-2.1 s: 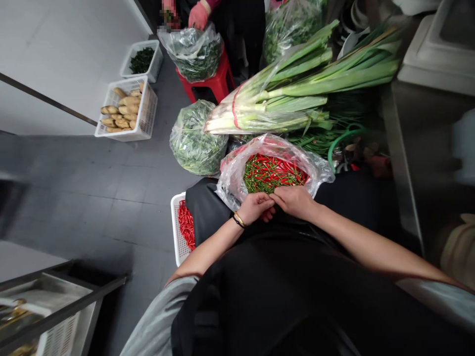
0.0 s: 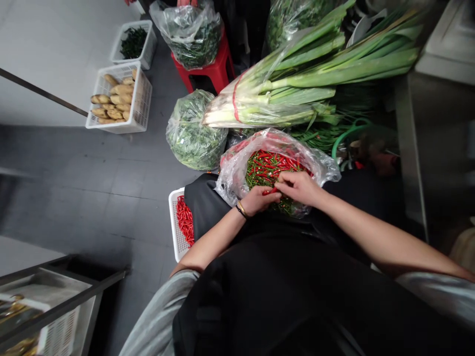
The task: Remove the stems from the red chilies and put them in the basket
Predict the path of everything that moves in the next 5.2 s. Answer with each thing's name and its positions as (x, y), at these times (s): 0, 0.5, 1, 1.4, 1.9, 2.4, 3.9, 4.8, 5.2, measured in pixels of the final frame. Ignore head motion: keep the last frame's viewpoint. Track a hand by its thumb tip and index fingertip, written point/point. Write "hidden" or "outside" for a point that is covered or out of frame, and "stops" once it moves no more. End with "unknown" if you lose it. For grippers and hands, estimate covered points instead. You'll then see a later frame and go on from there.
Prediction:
handful of red chilies: (268, 193) (250, 189) (256, 187) (256, 190) (256, 185) (269, 191) (267, 176) (254, 177) (268, 174)
left hand: (284, 194)/(276, 198) (265, 187)/(259, 185) (270, 183)/(261, 190) (263, 185)/(261, 184) (268, 178)/(266, 186) (286, 195)/(273, 195) (282, 179)/(269, 184) (271, 176)/(258, 179) (289, 177)/(280, 176)
right hand: (277, 182)/(283, 189) (267, 172)/(271, 173) (268, 195)/(270, 202) (273, 170)/(274, 165) (267, 165)/(268, 165) (277, 185)/(277, 188) (288, 163)/(287, 163) (272, 174)/(274, 172) (274, 165)/(278, 174)

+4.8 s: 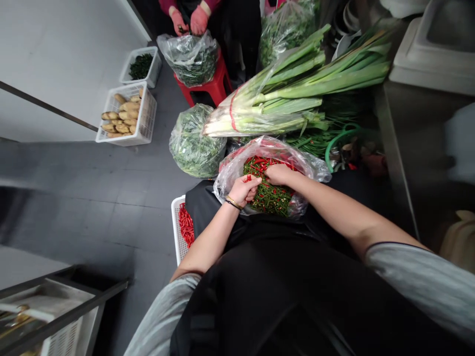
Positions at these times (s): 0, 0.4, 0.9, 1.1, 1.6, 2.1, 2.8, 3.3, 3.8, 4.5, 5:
handful of red chilies: (249, 181) (262, 178) (248, 174) (261, 172) (251, 174) (241, 180) (236, 176) (255, 188) (258, 194) (174, 207) (173, 204)
left hand: (264, 179)/(253, 183) (280, 179)/(273, 179) (265, 175)/(255, 176) (277, 177)/(263, 179) (266, 175)/(258, 179) (254, 172)/(251, 175) (249, 175)/(245, 172) (266, 178)/(261, 181) (275, 205)/(267, 196) (184, 205)/(178, 208) (183, 201)/(178, 204)
right hand: (268, 179)/(270, 177) (268, 169)/(273, 178) (266, 171)/(267, 172) (265, 166)/(267, 170) (277, 173)/(278, 176) (272, 175)/(270, 173) (270, 178)/(273, 176) (271, 184)/(266, 184) (271, 186)/(280, 199) (289, 153)/(290, 158) (286, 145)/(288, 138)

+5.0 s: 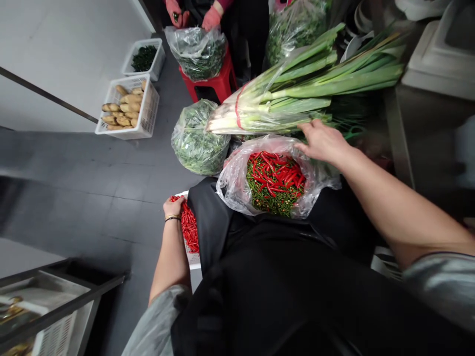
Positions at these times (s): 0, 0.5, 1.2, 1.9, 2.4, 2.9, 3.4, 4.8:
handful of red chilies: hidden hidden hidden hidden (271, 204) (268, 209) (265, 187) (272, 190)
left hand: (186, 197)/(180, 200) (175, 199)/(170, 197) (285, 198)/(282, 201) (286, 197)/(282, 201) (281, 184)/(271, 193) (282, 196)/(276, 200) (283, 184)/(275, 183) (291, 192)/(283, 196)
right hand: (295, 145)/(297, 137) (274, 168)/(279, 172) (292, 186)/(292, 183) (284, 192)/(284, 192) (279, 201)/(272, 198) (279, 181)/(280, 189) (278, 182)/(279, 186) (283, 179)/(283, 182)

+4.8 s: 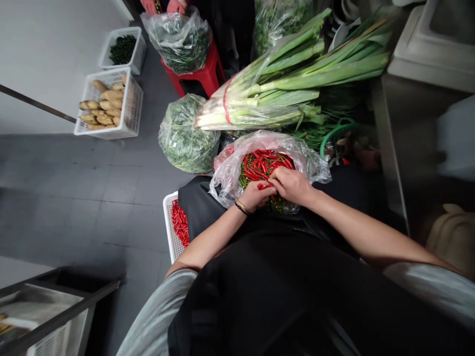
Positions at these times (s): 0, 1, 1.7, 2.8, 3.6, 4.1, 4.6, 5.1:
handful of red chilies: (262, 188) (247, 188) (244, 193) (258, 191) (253, 200) (256, 177) (256, 197) (244, 194)
left hand: (281, 189)/(273, 193) (260, 181)/(256, 188) (251, 181)/(249, 185) (273, 190)/(270, 196) (265, 203)/(265, 200) (274, 182)/(264, 179) (273, 194)/(264, 196) (256, 190)/(252, 190)
right hand: (273, 176)/(273, 179) (264, 198)/(274, 206) (268, 186)/(273, 180) (271, 179)/(275, 185) (262, 180)/(259, 174) (262, 171)/(262, 169) (265, 209)/(275, 214) (274, 191)/(278, 192)

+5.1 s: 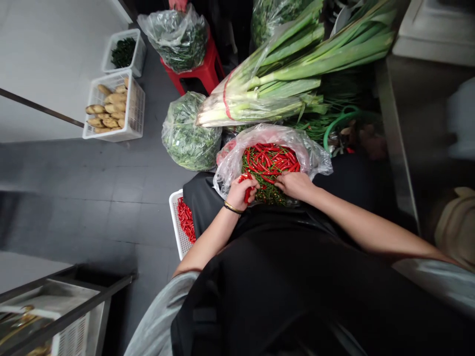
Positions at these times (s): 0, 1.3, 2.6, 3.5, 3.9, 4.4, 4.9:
handful of red chilies: (246, 186) (176, 204) hidden hidden hidden hidden hidden
handful of red chilies: hidden hidden (270, 186) (251, 189) (245, 181) (249, 181) (257, 183)
left hand: (258, 181)/(255, 181) (185, 204)/(181, 200) (273, 175)/(273, 186) (258, 186)/(259, 190) (260, 179)/(255, 181) (262, 180)/(259, 180) (272, 187)/(258, 191)
right hand: (277, 183)/(281, 184) (261, 174)/(263, 172) (277, 180)/(276, 179) (259, 167)/(269, 179) (254, 159)/(255, 163) (251, 164)/(252, 165) (262, 162)/(270, 160)

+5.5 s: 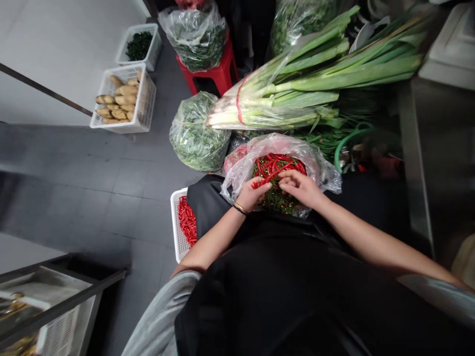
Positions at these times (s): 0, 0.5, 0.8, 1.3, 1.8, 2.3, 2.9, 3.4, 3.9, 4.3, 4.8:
handful of red chilies: (258, 184) (260, 190) (259, 188) (256, 186) (261, 192) (260, 190) (256, 192) (254, 196) (258, 192) (255, 195) (260, 189)
left hand: (275, 184)/(263, 188) (272, 189)/(264, 191) (268, 182)/(264, 189) (271, 184)/(265, 186) (270, 186)/(265, 194) (271, 185)/(268, 193) (273, 188)/(267, 191) (262, 184)/(258, 190) (274, 185)/(263, 190) (265, 186)/(259, 191) (276, 187)/(271, 189)
right hand: (276, 189)/(273, 181) (272, 206)/(279, 213) (272, 219)/(282, 227) (279, 178)/(285, 180) (276, 202)/(281, 207) (268, 210)/(277, 217) (278, 181)/(282, 183) (270, 198)/(278, 203) (272, 195)/(275, 195) (273, 200)/(276, 200) (277, 192)/(277, 189)

